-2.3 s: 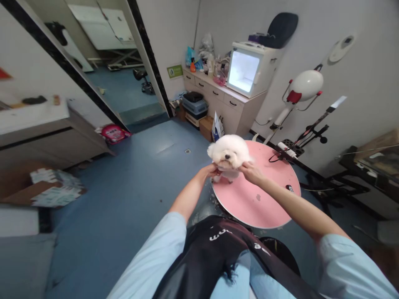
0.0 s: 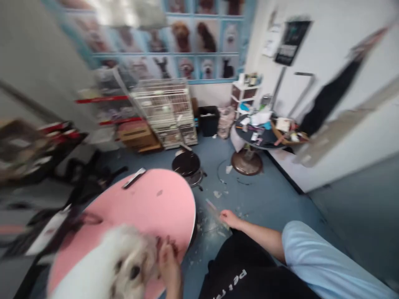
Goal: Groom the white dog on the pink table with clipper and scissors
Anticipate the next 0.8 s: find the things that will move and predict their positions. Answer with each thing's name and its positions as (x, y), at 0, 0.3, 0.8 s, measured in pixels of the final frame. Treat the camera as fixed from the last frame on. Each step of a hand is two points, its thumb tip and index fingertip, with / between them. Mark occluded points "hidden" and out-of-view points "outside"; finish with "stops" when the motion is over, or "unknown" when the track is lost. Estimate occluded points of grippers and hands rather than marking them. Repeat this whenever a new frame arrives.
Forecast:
metal grooming comb: (216, 213) (237, 223) (327, 214)
left hand: (172, 241)/(171, 240) (243, 221)/(239, 221) (322, 211)/(310, 212)
right hand: (221, 219)/(221, 223) (244, 244)/(248, 247) (329, 227)/(333, 234)

